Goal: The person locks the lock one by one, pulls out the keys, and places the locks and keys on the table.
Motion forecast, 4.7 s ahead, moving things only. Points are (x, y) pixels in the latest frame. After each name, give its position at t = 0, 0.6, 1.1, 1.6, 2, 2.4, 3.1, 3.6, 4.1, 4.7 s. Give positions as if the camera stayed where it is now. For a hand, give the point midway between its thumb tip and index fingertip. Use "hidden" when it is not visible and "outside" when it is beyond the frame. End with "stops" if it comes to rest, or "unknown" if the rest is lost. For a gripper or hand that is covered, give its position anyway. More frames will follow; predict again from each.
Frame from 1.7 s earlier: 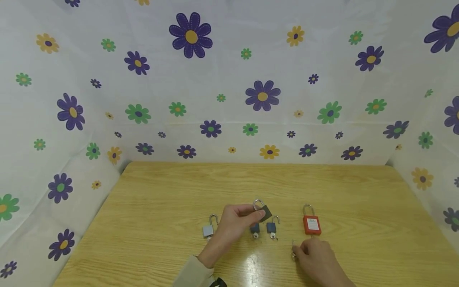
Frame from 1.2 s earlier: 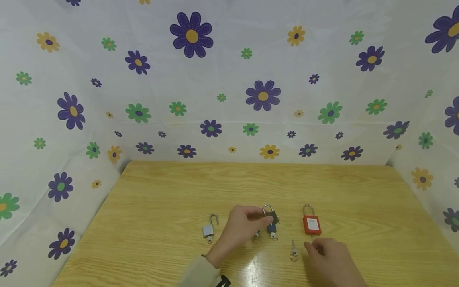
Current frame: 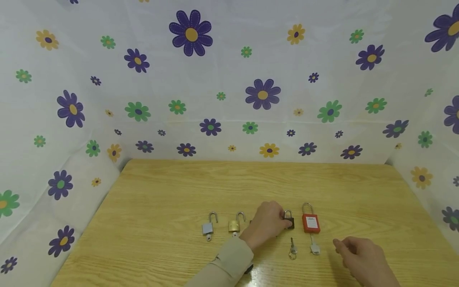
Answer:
small blue padlock: (271, 225) (271, 225) (271, 225) (271, 225) (271, 225) (271, 225) (271, 224) (269, 221) (265, 215) (271, 227)
left hand: (275, 220) (273, 220) (272, 221) (273, 220) (265, 208) (261, 222) (262, 226) (262, 222) (259, 218) (265, 227)
right hand: (320, 240) (318, 241) (318, 242) (318, 242) (318, 242) (316, 242) (317, 243) (317, 243) (312, 242) (283, 232)

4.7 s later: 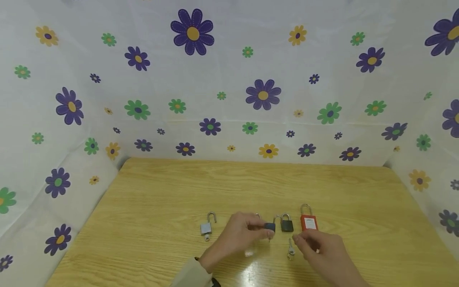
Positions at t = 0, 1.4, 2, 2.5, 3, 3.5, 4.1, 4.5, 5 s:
small blue padlock: (270, 227) (277, 235) (278, 235) (279, 236) (277, 235) (278, 238) stops
small silver key: (270, 238) (277, 247) (277, 247) (277, 249) (276, 248) (277, 251) stops
left hand: (264, 228) (270, 234) (270, 232) (271, 234) (268, 233) (271, 236) stops
right hand: (282, 233) (269, 222) (272, 220) (273, 221) (271, 227) (269, 228) (268, 233) stops

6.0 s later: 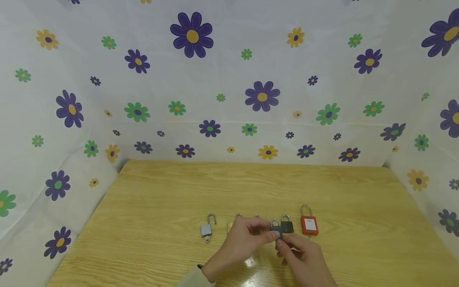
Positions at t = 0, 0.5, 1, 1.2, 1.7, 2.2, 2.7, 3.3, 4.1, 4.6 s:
small blue padlock: (276, 230) (277, 233) (275, 232) (267, 225) (259, 222) (258, 223) (258, 224) (263, 226) (269, 227) (270, 226)
small silver key: (278, 242) (278, 246) (278, 246) (277, 248) (274, 249) (272, 251) stops
left hand: (268, 227) (268, 230) (266, 227) (260, 222) (252, 218) (250, 219) (251, 220) (256, 224) stops
right hand: (264, 235) (267, 241) (267, 243) (266, 243) (266, 248) (265, 248) (263, 248) (283, 238) (297, 241) (298, 243)

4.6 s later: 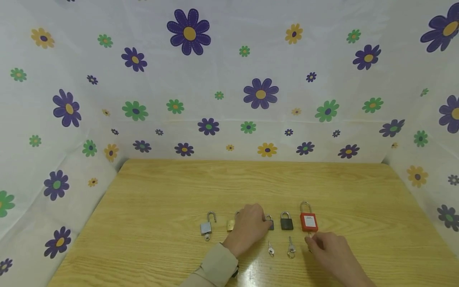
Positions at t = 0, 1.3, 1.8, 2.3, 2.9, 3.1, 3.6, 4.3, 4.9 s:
small blue padlock: hidden (251, 224) (251, 222) (254, 214) (262, 228) (264, 228) stops
small key with ring: hidden hidden hidden (254, 225) (260, 242) (263, 243) stops
left hand: (255, 220) (245, 223) (244, 224) (248, 214) (254, 228) (257, 229) stops
right hand: (297, 240) (295, 239) (293, 238) (274, 225) (258, 216) (259, 216) (257, 215) (256, 220) (256, 223)

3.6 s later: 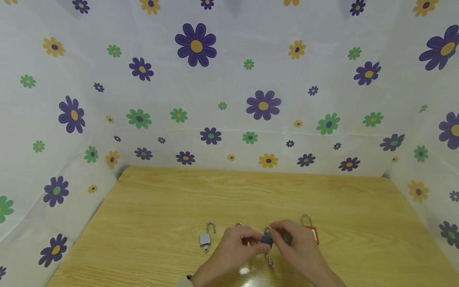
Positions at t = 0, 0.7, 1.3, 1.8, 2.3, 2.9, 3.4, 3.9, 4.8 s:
small key with ring: (266, 255) (266, 253) (266, 256) (266, 257) (268, 259) (268, 260) (268, 255) (266, 245) (270, 250)
left hand: (260, 239) (258, 235) (259, 237) (259, 238) (259, 239) (260, 240) (258, 237) (255, 228) (256, 235)
right hand: (259, 225) (258, 231) (258, 234) (257, 235) (257, 236) (257, 240) (257, 232) (256, 240) (258, 247)

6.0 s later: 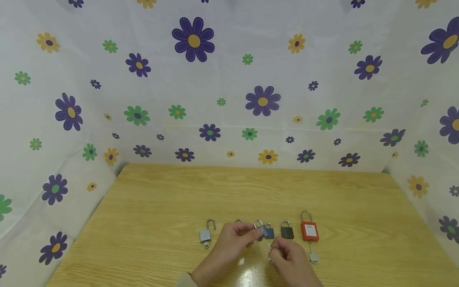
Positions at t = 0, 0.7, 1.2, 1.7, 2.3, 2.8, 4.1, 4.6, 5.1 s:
small blue padlock: (261, 231) (245, 226) (242, 225) (242, 225) (244, 229) (252, 231) stops
small key with ring: (271, 247) (260, 256) (254, 256) stops
left hand: (254, 228) (238, 221) (236, 220) (235, 221) (238, 225) (245, 228) (242, 229) (232, 219) (227, 232)
right hand: (261, 247) (250, 254) (248, 255) (249, 254) (258, 247) (285, 246) (288, 250) stops

